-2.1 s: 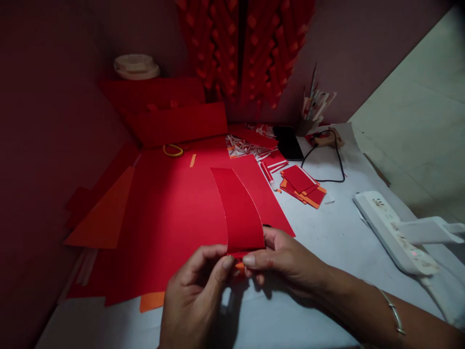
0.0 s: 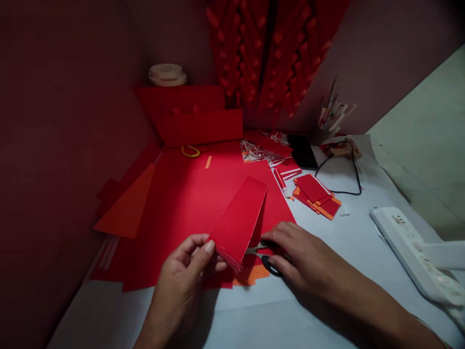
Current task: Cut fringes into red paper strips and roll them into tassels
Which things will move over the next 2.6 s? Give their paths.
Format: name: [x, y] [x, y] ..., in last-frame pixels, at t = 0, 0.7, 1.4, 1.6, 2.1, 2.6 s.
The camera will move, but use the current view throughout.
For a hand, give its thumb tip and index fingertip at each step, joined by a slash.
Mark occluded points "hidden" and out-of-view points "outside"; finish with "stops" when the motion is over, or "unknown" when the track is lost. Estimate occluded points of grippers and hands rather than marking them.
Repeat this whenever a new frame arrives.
wide red paper strip: [240, 222] [238, 229] [241, 233] [239, 232] [236, 228] [227, 225]
black-handled scissors: [263, 256] [276, 260] [260, 281] [254, 291] [252, 295] [245, 295]
left hand: [221, 241]/[214, 243] [212, 242]/[206, 242] [212, 244]/[208, 242] [211, 247]/[208, 245] [209, 247]/[205, 243] [205, 247]/[201, 244]
right hand: [273, 255]/[260, 244] [298, 278]/[272, 257] unknown

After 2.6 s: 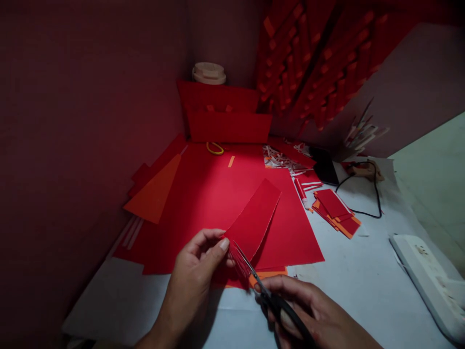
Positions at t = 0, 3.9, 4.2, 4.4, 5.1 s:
small red paper tassel: hidden hidden [224, 169] [225, 183] [235, 182]
black-handled scissors: [267, 295] hidden [272, 223] stops

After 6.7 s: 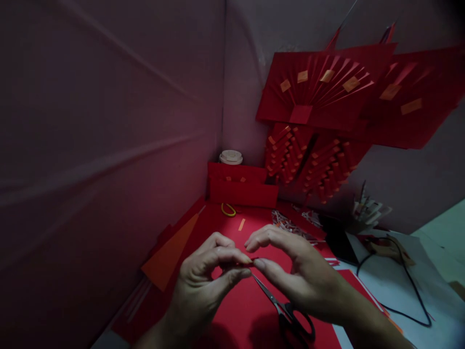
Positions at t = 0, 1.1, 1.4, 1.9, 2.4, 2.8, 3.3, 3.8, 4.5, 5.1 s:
small red paper tassel: [251, 262] [243, 249] [241, 251] [244, 254] [246, 258] [248, 259] [249, 262] [250, 265] [245, 265] [245, 256]
left hand: [250, 270]/[252, 267] [247, 254]/[245, 250] [245, 253]/[243, 252] [245, 257]/[246, 253] [247, 262]/[248, 257] [249, 262]/[248, 260] [252, 264]/[247, 264] [251, 268]/[248, 268] [244, 246]/[252, 257] [252, 258]/[246, 260]
right hand: [258, 261]/[248, 258] [248, 254]/[242, 265] [249, 253]/[242, 257] [254, 254]/[247, 262] [255, 257]/[251, 265] [256, 259]/[252, 268] [258, 266]/[255, 271] [253, 270]/[256, 273] [254, 246]/[258, 253] [249, 252]/[250, 258]

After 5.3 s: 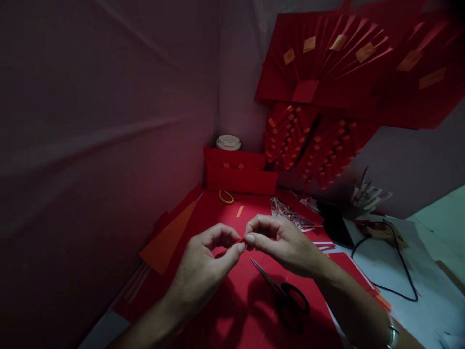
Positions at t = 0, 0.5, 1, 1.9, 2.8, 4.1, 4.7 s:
small red paper tassel: [241, 241] [233, 245] [231, 246] [236, 229] [239, 221] [234, 258] [230, 245]
left hand: [245, 243]/[242, 246] [242, 242]/[241, 245] [242, 241]/[241, 243] [240, 234]/[237, 232] [228, 231]/[226, 220] [247, 239]/[247, 259] [241, 230]/[240, 235]
right hand: [246, 238]/[246, 245] [248, 239]/[243, 243] [245, 236]/[242, 241] [247, 237]/[234, 228] [254, 212]/[254, 217] [243, 242]/[245, 246] [244, 236]/[244, 238]

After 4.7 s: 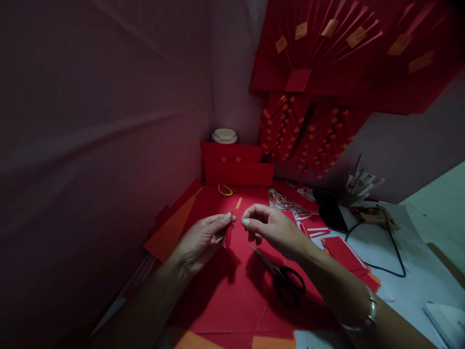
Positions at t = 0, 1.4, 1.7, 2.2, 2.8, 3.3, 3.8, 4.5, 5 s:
small red paper tassel: [228, 233] [232, 229] [232, 228] [227, 235] [230, 233] [236, 236] [236, 236] [241, 243] [243, 246]
black-handled scissors: [278, 272] [278, 272] [278, 272] [275, 272] [278, 272] [281, 275] [279, 301] [286, 300] [282, 308]
left hand: [237, 218]/[237, 223] [236, 221]/[230, 219] [234, 220]/[229, 216] [230, 226]/[225, 220] [234, 226]/[229, 221] [240, 229]/[233, 225] [241, 231]/[234, 226] [246, 237]/[242, 230] [247, 239]/[244, 234]
right hand: [241, 224]/[241, 226] [244, 232]/[238, 235] [240, 231]/[238, 238] [286, 268]/[277, 263] [290, 286]/[281, 272] [296, 290]/[288, 284] [288, 320]/[275, 285] [290, 333]/[269, 302] [299, 330]/[266, 311]

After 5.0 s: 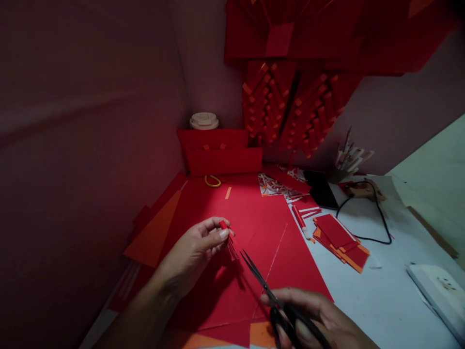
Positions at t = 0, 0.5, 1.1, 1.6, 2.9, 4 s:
right hand: [291, 321]/[260, 301] [286, 318]/[258, 298] [283, 319]/[260, 297] [286, 320]/[261, 294] [284, 315]/[261, 293] [281, 317]/[261, 295]

